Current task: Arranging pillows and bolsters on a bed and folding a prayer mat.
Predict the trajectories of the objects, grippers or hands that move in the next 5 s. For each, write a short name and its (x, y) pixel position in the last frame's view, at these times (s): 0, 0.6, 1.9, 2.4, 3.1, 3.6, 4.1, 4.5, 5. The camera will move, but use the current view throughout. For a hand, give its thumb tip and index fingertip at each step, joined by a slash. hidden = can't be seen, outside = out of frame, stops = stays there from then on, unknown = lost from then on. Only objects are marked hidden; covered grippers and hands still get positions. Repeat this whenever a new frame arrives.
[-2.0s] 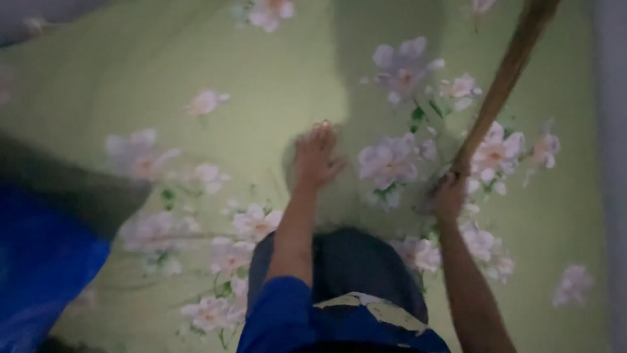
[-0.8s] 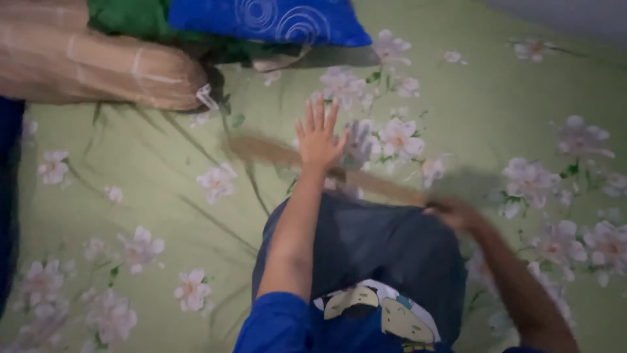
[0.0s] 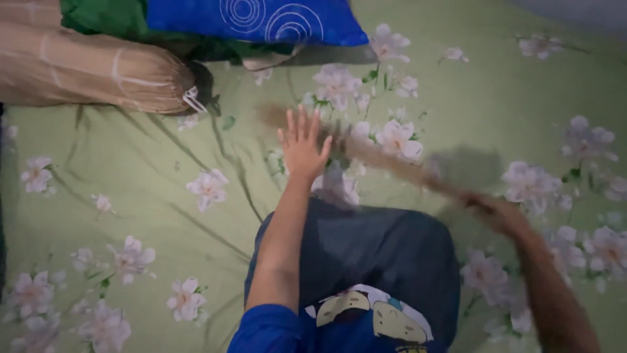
stick broom: (382, 162) (326, 158) (308, 159) (331, 122) (308, 140) stops
blue pillow with circle pattern: (255, 18) (255, 18) (255, 18) (255, 18) outside outside (425, 63) (448, 48) (483, 24)
left hand: (328, 137)/(314, 108) (310, 155)/(295, 128) (239, 197)/(212, 182) (283, 139)/(262, 114) outside (365, 3)/outside (370, 32)/(364, 7) (370, 26)/outside outside
right hand: (474, 209)/(466, 197) (410, 199)/(405, 185) (384, 189)/(379, 181) (407, 123)/(409, 97) (302, 7)/(309, 15) (520, 71)/(525, 75) (506, 133)/(528, 135) (509, 126)/(546, 136) (557, 103)/(574, 106)

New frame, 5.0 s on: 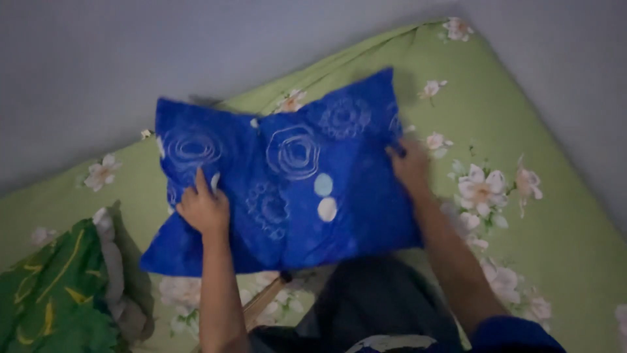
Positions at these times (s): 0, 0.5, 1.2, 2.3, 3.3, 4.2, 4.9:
blue pillow with circle pattern: (289, 181) (423, 86) (405, 96) (327, 153) stops
green leaf-print pillow: (54, 294) (54, 294) (54, 294) outside (153, 283) (138, 325) (92, 326)
left hand: (215, 188)/(198, 168) (367, 130)/(344, 111) (352, 172)/(331, 154) (123, 333)/(102, 327) (231, 335)/(198, 333) outside outside
right hand: (388, 148)/(398, 138) (489, 64)/(508, 46) (442, 109)/(452, 88) (185, 295)/(177, 290) (266, 262)/(263, 241) (213, 224)/(204, 228) (190, 180)/(191, 186)

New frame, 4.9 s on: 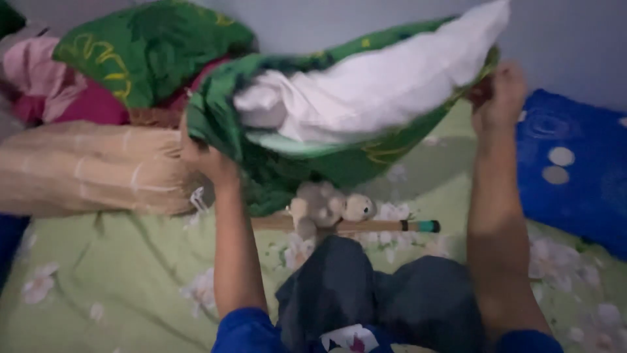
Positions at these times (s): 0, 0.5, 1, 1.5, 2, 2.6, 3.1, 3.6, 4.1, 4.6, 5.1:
stick broom: (341, 226) (341, 226) (341, 226) (341, 226) (341, 226) (341, 226) (341, 226) (341, 226) (349, 186) (492, 138) (453, 152)
green leaf-print pillow: (343, 113) (418, 73) (437, 137) (449, 176) (435, 172) outside outside (586, 132) stops
white teddy bear: (328, 208) (328, 208) (328, 208) (328, 208) (328, 208) (328, 208) (328, 208) (328, 208) (310, 163) (312, 137) (353, 188)
pink flower headband: hidden (348, 164) (348, 164) (348, 164) (348, 164) (348, 164) (348, 164) (348, 164) (346, 151) (417, 76) (417, 76)
left hand: (216, 116)/(201, 101) (273, 25)/(269, 10) (424, 144)/(457, 107) (363, 143)/(338, 128) (360, 141)/(361, 128) (549, 124)/(526, 101) (536, 173)/(508, 147) (387, 189)/(373, 150) (342, 172)/(343, 159) (318, 144)/(313, 127) (362, 162)/(359, 150)
right hand: (492, 69)/(486, 75) outside unknown

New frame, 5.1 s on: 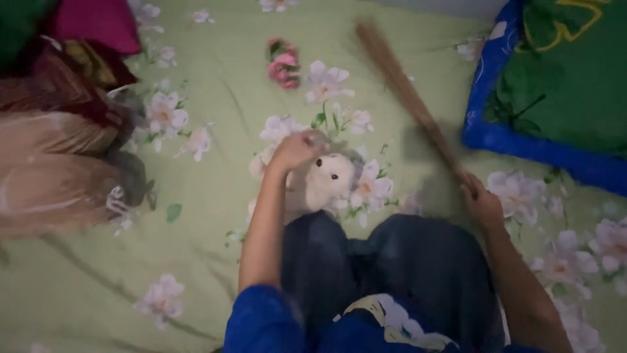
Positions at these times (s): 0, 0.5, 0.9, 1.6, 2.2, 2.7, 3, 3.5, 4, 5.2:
stick broom: (423, 116) (429, 116) (429, 116) (429, 116) (429, 116) (429, 116) (429, 116) (461, 92) (308, 82) (276, 101)
white teddy bear: (315, 184) (323, 171) (320, 161) (485, 147) outside outside outside hidden hidden hidden
pink flower headband: (283, 64) (261, 86) (311, 127) (455, 115) (577, 122) outside outside hidden hidden hidden
left hand: (322, 150)/(316, 132) (277, 103)/(268, 95) (300, 132)/(301, 130) (439, 151)/(453, 133) (520, 164)/(538, 136) (520, 169)/(537, 137) (396, 144)/(393, 108) (298, 156)/(278, 129) (243, 153)/(214, 130) (197, 166)/(160, 157)
right hand: (461, 188)/(469, 176) (357, 184)/(371, 161) (338, 154)/(364, 135) (478, 147)/(535, 119) (571, 162)/outside outside (490, 145)/(520, 127) (462, 161)/(474, 155) (376, 142)/(373, 133) (353, 121)/(345, 117)

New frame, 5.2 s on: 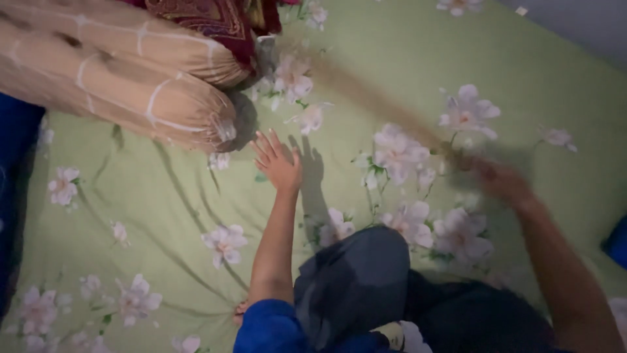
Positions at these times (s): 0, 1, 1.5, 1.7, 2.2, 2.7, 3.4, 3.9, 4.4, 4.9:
stick broom: (397, 118) (598, 191) (497, 172) (436, 182) (362, 239) (588, 276) outside stops
left hand: (296, 150)/(270, 130) (330, 153)/(315, 126) (319, 167)/(306, 138) (312, 174)/(300, 145) (296, 197)/(279, 172) (354, 196)/(344, 168) (320, 117)/(303, 97) (306, 66)/(289, 60) (280, 75)/(264, 75) (302, 83)/(284, 76)
right hand: (470, 176)/(462, 166) (576, 255)/(588, 247) (502, 236)/(509, 222) (467, 239)/(473, 218) (414, 250)/(409, 233) (599, 339)/(617, 323) (436, 109)/(456, 78) (350, 32)/outside outside (295, 2)/outside

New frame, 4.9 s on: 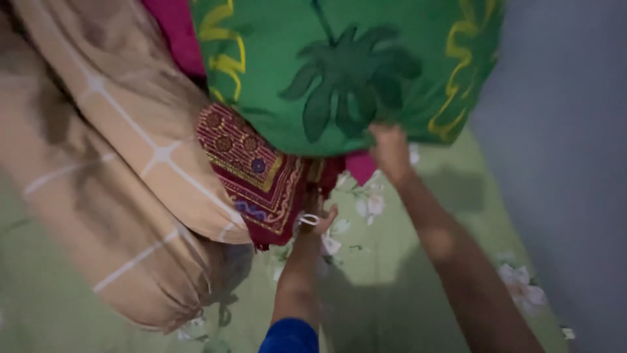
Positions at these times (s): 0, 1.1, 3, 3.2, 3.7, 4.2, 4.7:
green leaf-print pillow: (343, 69) outside outside outside outside outside outside
left hand: (327, 221)/(315, 196) (327, 272)/(305, 240) outside outside outside outside outside
right hand: (375, 144)/(371, 127) outside outside outside outside outside outside

